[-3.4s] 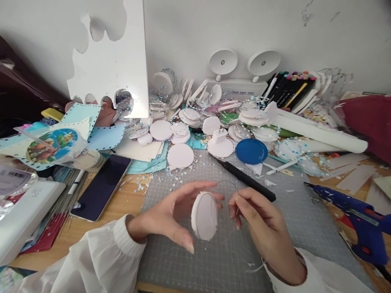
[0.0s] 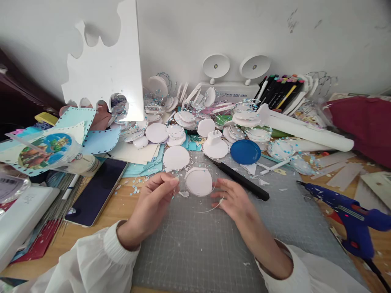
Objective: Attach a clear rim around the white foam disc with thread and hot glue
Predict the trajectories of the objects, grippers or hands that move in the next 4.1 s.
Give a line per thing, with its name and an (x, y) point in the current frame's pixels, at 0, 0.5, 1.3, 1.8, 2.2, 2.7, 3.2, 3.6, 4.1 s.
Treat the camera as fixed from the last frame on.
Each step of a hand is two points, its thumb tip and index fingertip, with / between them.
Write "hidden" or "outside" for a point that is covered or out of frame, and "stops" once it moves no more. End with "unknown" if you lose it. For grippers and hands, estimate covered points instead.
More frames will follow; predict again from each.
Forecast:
white foam disc: (199, 181) (212, 203) (201, 220) (198, 221) (196, 212) (198, 203) (203, 211) (207, 226) (209, 230)
thin clear plastic strip: (211, 208) (265, 218) (237, 214) (226, 226) (233, 221) (217, 208) (230, 211) (228, 217) (226, 217)
left hand: (178, 179)/(171, 192) (180, 185)/(196, 201) (181, 216)/(209, 198) (176, 221)/(211, 201) (190, 255)/(207, 189) (203, 226)/(200, 189) (203, 245)/(201, 189) (204, 265)/(204, 202) (205, 262)/(210, 208)
right hand: (218, 197)/(217, 182) (215, 213)/(213, 217) (228, 207)/(221, 205) (229, 191)/(235, 211) (235, 189)/(235, 200) (212, 247)/(209, 224) (220, 242)/(208, 222) (217, 260)/(211, 211) (220, 256)/(213, 206)

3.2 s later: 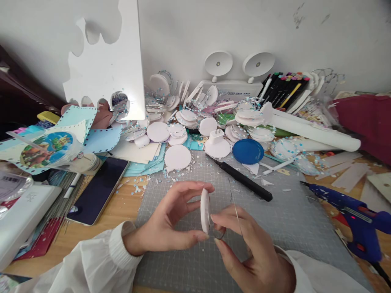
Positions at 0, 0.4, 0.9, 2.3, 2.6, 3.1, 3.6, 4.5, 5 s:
white foam disc: (205, 212) (209, 227) (211, 231) (199, 204) (201, 213) (197, 227) (197, 243) (189, 210) (196, 214)
thin clear plastic strip: (233, 212) (231, 218) (229, 218) (215, 218) (223, 223) (226, 223) (215, 208) (210, 213) (213, 222)
left hand: (205, 246)/(203, 189) (206, 266)/(207, 202) (207, 263)/(212, 208) (193, 210)/(203, 183) (192, 198)/(207, 194) (190, 200)/(212, 212) (190, 214)/(215, 227) (181, 190)/(198, 192) (199, 218)/(199, 195)
right hand: (223, 243)/(211, 223) (220, 262)/(214, 212) (223, 258)/(216, 207) (225, 230)/(217, 229) (228, 241)/(214, 240) outside/(215, 256) (226, 250)/(210, 267) (227, 217)/(215, 202) (235, 229)/(225, 211)

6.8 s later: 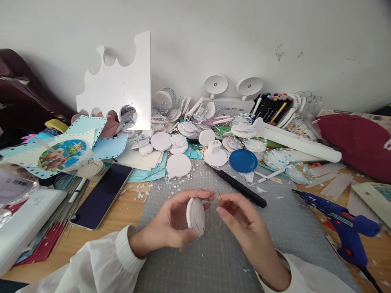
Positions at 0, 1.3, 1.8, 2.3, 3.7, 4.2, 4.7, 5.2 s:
white foam disc: (195, 216) (202, 231) (197, 224) (195, 226) (205, 220) (200, 230) (199, 238) (201, 251)
thin clear plastic strip: (213, 218) (221, 233) (222, 226) (223, 226) (228, 213) (235, 238) (240, 241) (240, 236)
left hand: (200, 240)/(209, 195) (203, 258)/(219, 211) (195, 240)/(206, 205) (191, 234)/(217, 204) (198, 217)/(211, 192) (199, 211)/(216, 207) (191, 226)/(220, 216) (202, 244)/(229, 238)
right hand: (219, 207)/(217, 201) (220, 212)/(218, 213) (227, 207)/(229, 210) (232, 207)/(232, 210) (233, 199)/(233, 201) (224, 212)/(224, 215) (216, 220)/(216, 218) (212, 225)/(217, 231)

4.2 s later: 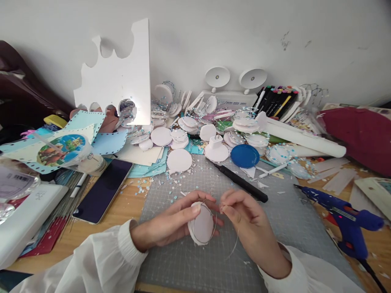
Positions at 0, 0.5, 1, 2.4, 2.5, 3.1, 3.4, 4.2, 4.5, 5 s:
white foam disc: (200, 224) (200, 232) (202, 244) (207, 224) (207, 223) (211, 215) (211, 222) (208, 223) (208, 221) (208, 212)
thin clear plastic strip: (236, 232) (241, 235) (241, 229) (224, 258) (225, 258) (203, 249) (213, 263) (235, 254) (235, 252) (238, 239)
left hand: (199, 206)/(217, 202) (191, 220)/(221, 211) (203, 237)/(229, 232) (203, 218)/(206, 226) (203, 217)/(202, 230) (197, 202)/(189, 216) (197, 202)/(178, 221) (200, 208)/(186, 234) (201, 208)/(186, 232) (197, 198)/(197, 222)
right hand: (225, 206)/(225, 209) (216, 214)/(217, 213) (213, 219)/(218, 224) (217, 217)/(215, 217) (218, 216)/(215, 219) (223, 208)/(227, 214) (221, 210)/(228, 219) (217, 206)/(219, 212) (216, 207)/(224, 217) (221, 199)/(231, 215)

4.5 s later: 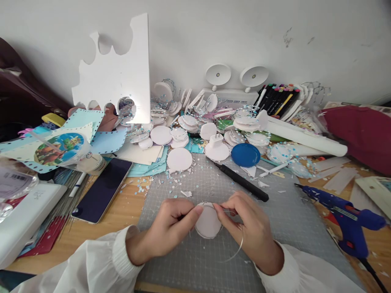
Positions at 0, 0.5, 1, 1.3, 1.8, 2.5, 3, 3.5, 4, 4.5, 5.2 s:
white foam disc: (208, 221) (209, 212) (209, 228) (208, 229) (200, 210) (204, 224) (203, 228) (200, 215) (201, 212) (203, 219) (202, 217)
thin clear plastic strip: (236, 252) (239, 239) (253, 238) (250, 225) (226, 213) (225, 228) (225, 232) (213, 220) (221, 212) (215, 219) (215, 217)
left hand: (202, 207)/(187, 232) (198, 197)/(197, 222) (200, 214)/(219, 212) (202, 232)/(218, 208) (198, 220)/(204, 180) (204, 241)/(221, 203) (204, 243)/(218, 208) (213, 257)/(211, 200) (211, 235)/(212, 187) (211, 239)/(219, 196) (209, 239)/(215, 197)
right hand: (217, 206)/(224, 217) (222, 199)/(232, 214) (224, 203)/(233, 219) (225, 202)/(223, 210) (234, 200)/(225, 209) (222, 208)/(216, 196) (230, 221)/(213, 219) (229, 220)/(227, 219) (227, 223)/(210, 217) (228, 235)/(207, 234) (227, 237)/(206, 232)

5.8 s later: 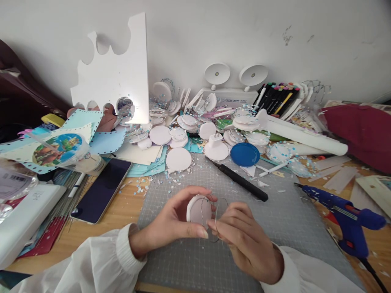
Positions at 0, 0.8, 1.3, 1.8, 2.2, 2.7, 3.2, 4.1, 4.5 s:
white foam disc: (199, 213) (200, 217) (197, 212) (200, 215) (201, 222) (199, 228) (204, 223) (206, 219) (207, 223)
thin clear plastic strip: (218, 216) (217, 219) (219, 208) (211, 196) (209, 198) (208, 200) (216, 205) (229, 206) (230, 206)
left hand: (208, 239)/(211, 194) (210, 262)/(211, 196) (213, 245)/(209, 196) (190, 196)/(200, 197) (194, 204)/(196, 213) (192, 210)/(193, 218) (188, 206)/(212, 194) (197, 228)/(207, 197) (197, 218)/(212, 200)
right hand: (226, 233)/(206, 226) (214, 243)/(205, 228) (217, 240)/(208, 236) (228, 228)/(213, 228) (231, 229)/(213, 229) (229, 232)/(212, 233) (240, 228)/(225, 234) (219, 232)/(214, 246) (217, 234)/(210, 246)

